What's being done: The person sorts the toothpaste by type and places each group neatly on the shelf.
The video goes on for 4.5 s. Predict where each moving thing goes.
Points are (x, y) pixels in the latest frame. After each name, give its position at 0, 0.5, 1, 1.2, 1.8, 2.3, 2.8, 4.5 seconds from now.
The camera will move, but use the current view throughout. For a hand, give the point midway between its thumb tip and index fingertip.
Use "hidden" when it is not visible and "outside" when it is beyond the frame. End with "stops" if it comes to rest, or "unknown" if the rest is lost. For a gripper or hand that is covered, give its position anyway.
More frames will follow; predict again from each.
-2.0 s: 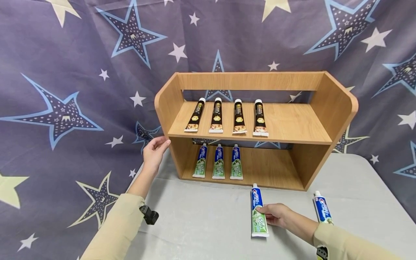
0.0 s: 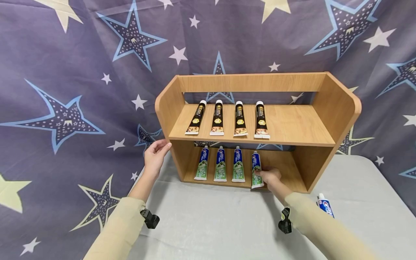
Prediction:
blue and green toothpaste tube: (328, 212) (328, 212) (328, 212) (328, 212) (328, 212) (328, 212) (328, 212) (325, 228)
right hand: (253, 172) (254, 170) (255, 167) (255, 167) (268, 182) (291, 196) (317, 197) (316, 219)

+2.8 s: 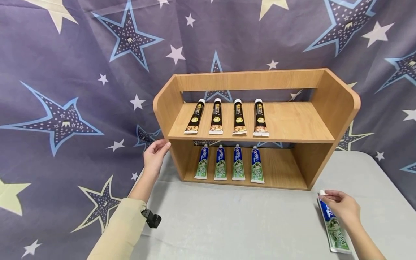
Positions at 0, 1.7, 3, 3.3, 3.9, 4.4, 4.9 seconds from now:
blue and green toothpaste tube: (332, 223) (326, 225) (298, 204) (294, 198) (285, 184) (279, 173) (275, 168)
right hand: (317, 194) (317, 216) (291, 196) (288, 190) (281, 178) (281, 167) (276, 162)

